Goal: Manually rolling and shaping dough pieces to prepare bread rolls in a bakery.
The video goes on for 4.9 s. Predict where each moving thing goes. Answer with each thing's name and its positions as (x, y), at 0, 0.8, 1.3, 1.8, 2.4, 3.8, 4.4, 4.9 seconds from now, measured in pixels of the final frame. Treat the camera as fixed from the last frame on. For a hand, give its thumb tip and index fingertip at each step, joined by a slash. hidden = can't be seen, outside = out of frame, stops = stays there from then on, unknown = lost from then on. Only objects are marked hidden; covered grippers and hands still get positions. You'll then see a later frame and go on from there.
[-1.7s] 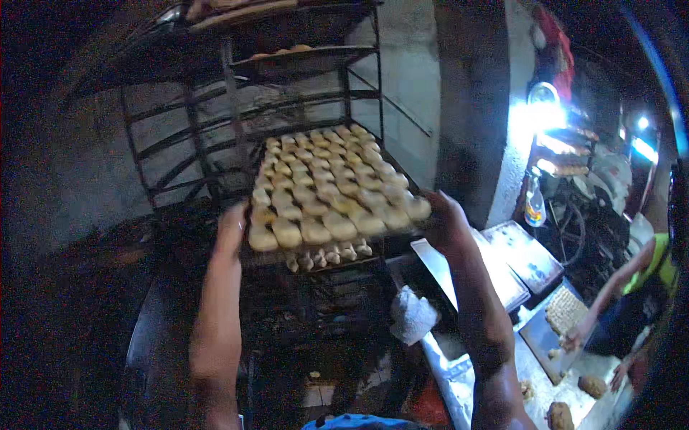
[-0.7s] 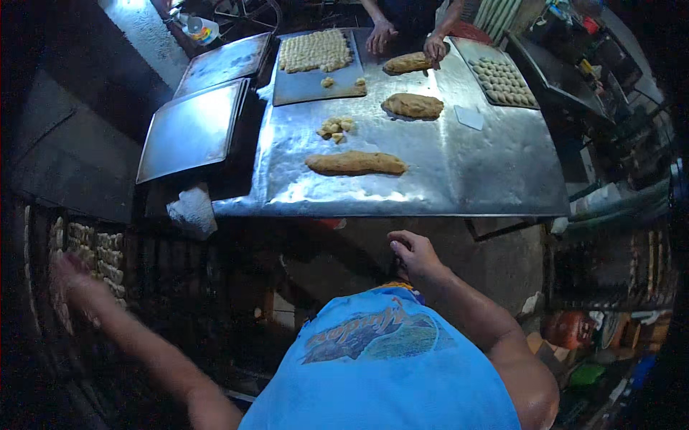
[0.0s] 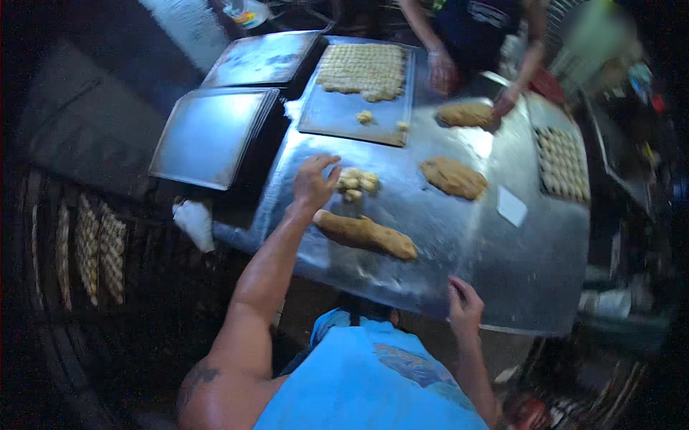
stained metal baking tray: (262, 59) (291, 68) (267, 46) (493, 193) (556, 289) (554, 277) stops
left hand: (333, 167)/(329, 156) (295, 87)/(306, 92) (269, 54)/(276, 55) (445, 268)/(447, 271) (471, 308)/(466, 301) (484, 278)/(494, 266) (483, 300)/(486, 280) (396, 245)/(401, 230)
right hand: (454, 288)/(454, 279) (462, 263)/(462, 254) (463, 276)/(465, 267) (516, 287)/(508, 267) (537, 345)/(534, 347) (494, 280)/(496, 269) (491, 246)/(497, 231) (411, 254)/(412, 240)

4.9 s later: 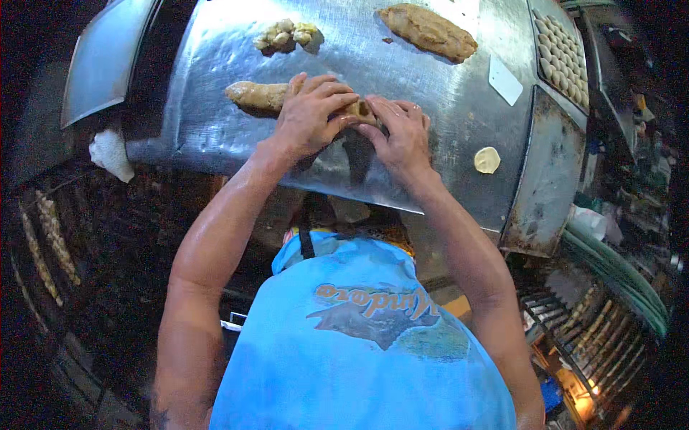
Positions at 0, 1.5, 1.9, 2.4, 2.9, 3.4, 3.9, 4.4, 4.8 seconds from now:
small pale dough piece: (487, 160) (486, 167) (442, 125) (487, 158) (487, 166) (492, 163) (483, 159) (494, 166) (484, 166)
left hand: (348, 115)/(353, 95) (466, 159)/(477, 148) (432, 127)/(431, 116) (474, 152)/(474, 141) (471, 167)/(480, 149) (481, 158)/(498, 138) (454, 165)/(475, 149) (505, 129)/(500, 99) (465, 113)/(464, 88)
right hand: (370, 127)/(371, 108) (480, 177)/(483, 160) (436, 141)/(436, 122) (480, 159)/(478, 146) (480, 166)/(479, 153) (484, 167)/(482, 157) (477, 176)/(481, 155) (527, 145)/(512, 118) (467, 122)/(484, 96)

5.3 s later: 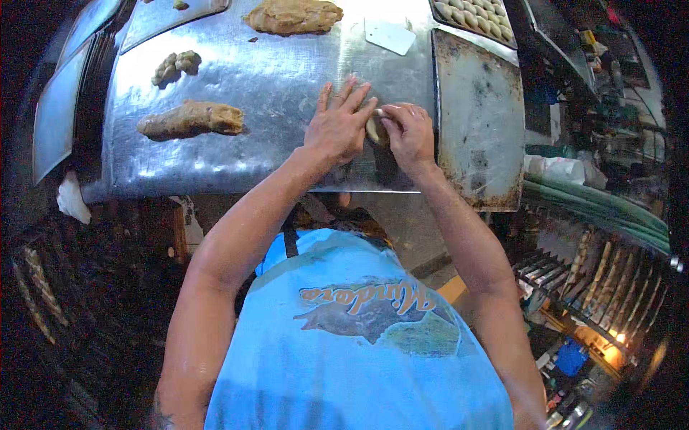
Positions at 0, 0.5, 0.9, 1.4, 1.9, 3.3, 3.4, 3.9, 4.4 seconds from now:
long log of brown filling: (191, 120) (191, 120) (191, 120) (196, 119) (214, 112) (284, 67) (276, 71) (290, 70) (290, 70)
small pale dough piece: (377, 129) (380, 131) (448, 58) (451, 46) stops
small pale dough piece: hidden hidden hidden hidden hidden hidden hidden (193, 67) (384, 105)
handful of pale dough pieces: hidden hidden hidden hidden (193, 62) (193, 62) (193, 62) (185, 64) (254, 40)
left hand: (357, 120)/(370, 97) (348, 126)/(369, 106) (292, 135)/(309, 116) (203, 140)/(186, 105) (211, 128)/(211, 102) (283, 85)/(283, 52) (260, 80)/(260, 53) (197, 61)/(195, 56) (376, 99)/(377, 93)
right hand: (383, 123)/(384, 105) (391, 141)/(392, 118) (443, 58)/(446, 53) (342, 69)/(342, 57) (240, 122)/(221, 101) (330, 85)/(328, 55) (332, 81)/(335, 51) (392, 76)/(390, 57) (384, 109)/(380, 98)

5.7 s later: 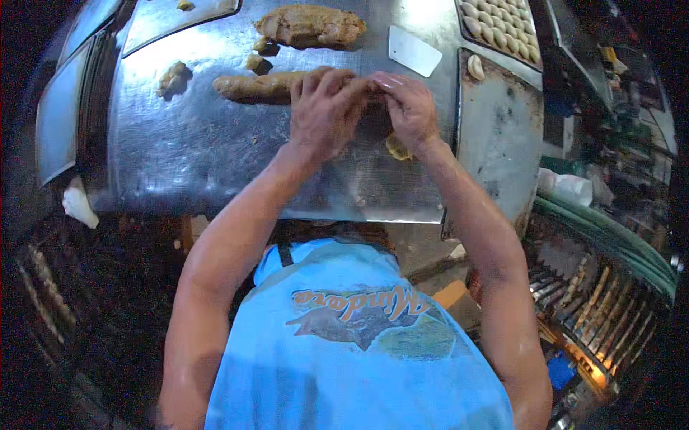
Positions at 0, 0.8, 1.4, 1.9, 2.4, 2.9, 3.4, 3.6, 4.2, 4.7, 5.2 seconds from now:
small pale dough piece: (398, 147) (401, 140) (405, 147) (412, 150) (403, 157) (399, 155) (398, 160) (397, 157) (396, 162) (383, 165) (393, 177)
left hand: (360, 108)/(368, 89) (380, 133)/(388, 116) (392, 144)/(401, 128) (398, 150)/(395, 135) (397, 157)/(394, 141) (386, 156)/(401, 132) (378, 160)/(382, 138) (379, 172)/(383, 147) (362, 103)/(381, 81) (364, 153)/(372, 130) (362, 161)/(382, 147)
right hand: (383, 98)/(377, 80) (410, 144)/(411, 126) (414, 152)/(411, 136) (404, 153)/(400, 134) (399, 162)/(402, 146) (404, 159)/(399, 144) (393, 154)/(390, 143) (393, 173)/(396, 153) (434, 112)/(437, 86) (386, 141)/(404, 115) (377, 192)/(389, 169)

